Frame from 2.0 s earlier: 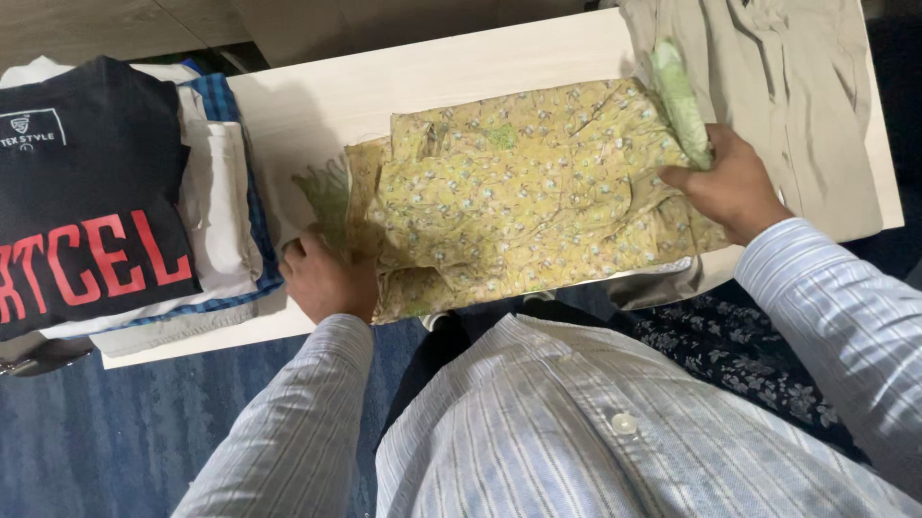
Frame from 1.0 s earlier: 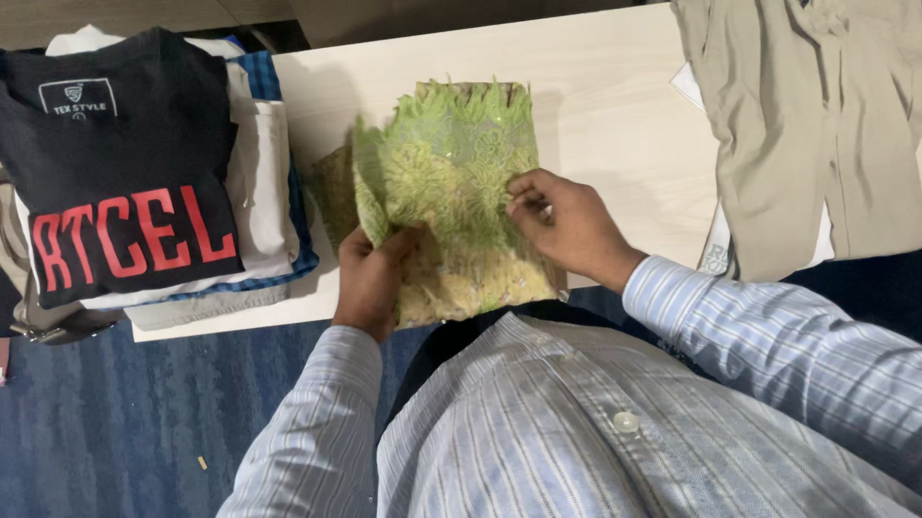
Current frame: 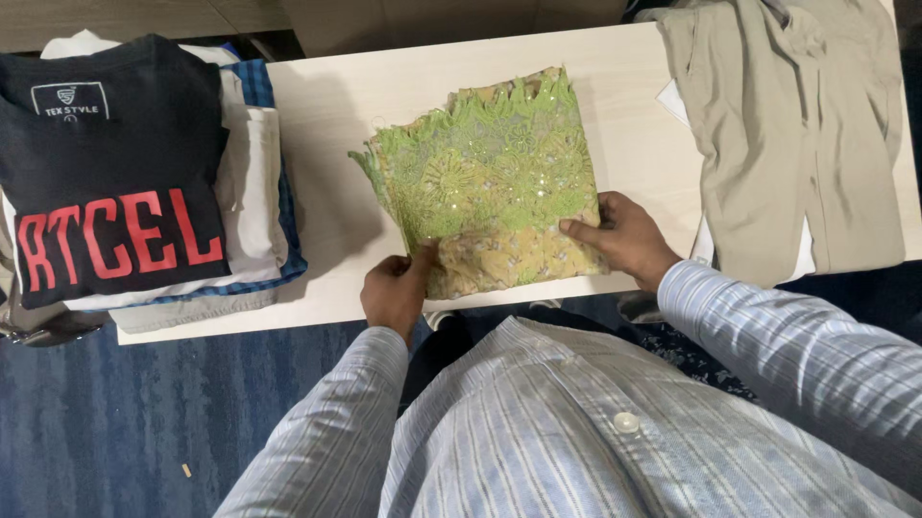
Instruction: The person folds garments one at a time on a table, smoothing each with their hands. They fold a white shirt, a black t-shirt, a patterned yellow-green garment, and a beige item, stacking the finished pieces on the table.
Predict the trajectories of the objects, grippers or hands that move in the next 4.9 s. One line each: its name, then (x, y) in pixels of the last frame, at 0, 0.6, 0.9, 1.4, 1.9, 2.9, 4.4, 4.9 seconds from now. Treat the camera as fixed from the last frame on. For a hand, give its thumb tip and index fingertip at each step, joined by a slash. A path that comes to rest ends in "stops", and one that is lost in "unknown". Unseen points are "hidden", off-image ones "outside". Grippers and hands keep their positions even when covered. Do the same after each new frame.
yellow floral garment with green lace: (490, 190) (485, 193) (489, 192) (504, 184) (516, 177) (516, 193) (108, 148) (165, 164)
left hand: (431, 250)/(422, 269) (420, 268)/(387, 268) (442, 212)/(419, 233) (430, 199)/(417, 184) (453, 199)/(449, 191) (462, 221)/(437, 213) (5, 127)/(55, 119) (87, 121)/(39, 89)
right hand: (565, 225)/(583, 211) (568, 241)/(583, 229) (549, 208)/(561, 194) (575, 204)/(571, 193) (576, 180)/(574, 160) (589, 193)/(608, 181) (272, 141)/(257, 92) (304, 178)/(304, 152)

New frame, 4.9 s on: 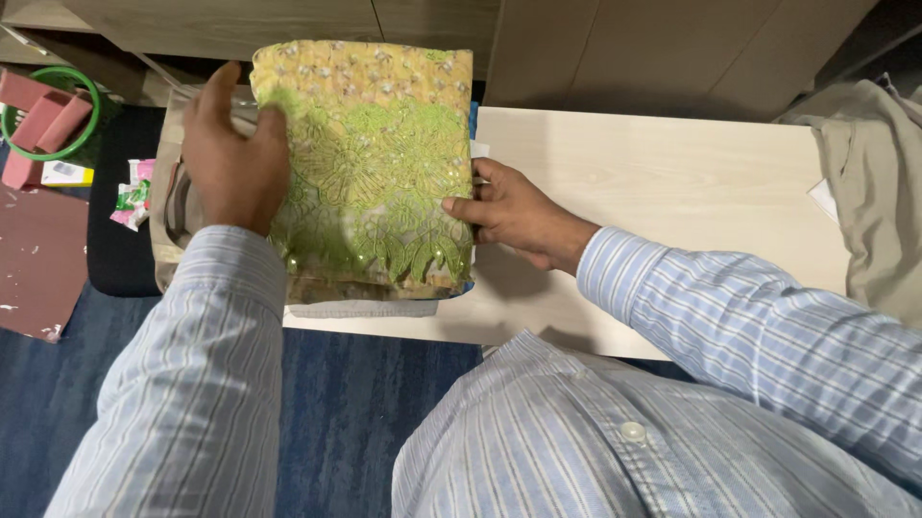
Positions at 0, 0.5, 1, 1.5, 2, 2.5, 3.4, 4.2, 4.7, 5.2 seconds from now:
beige trousers: (876, 194) (876, 194) (876, 194) (876, 194) (876, 194) (876, 194) outside outside (683, 281) (366, 234)
left hand: (282, 122)/(249, 89) (362, 150)/(331, 84) (389, 200)/(352, 138) (372, 195)/(335, 132) (542, 262)/(539, 243) (582, 324)/(564, 305) (776, 233)/(742, 232) (806, 291)/(801, 240) (615, 257)/(647, 240) (385, 139)/(440, 121)
right hand: (448, 203)/(444, 181) (403, 218)/(428, 108) (399, 248)/(410, 150) (454, 278)/(466, 184) (593, 310)/(592, 279) (713, 271)/(709, 265) outside outside/(882, 204) (759, 285)/(799, 240) (787, 308)/(813, 264)

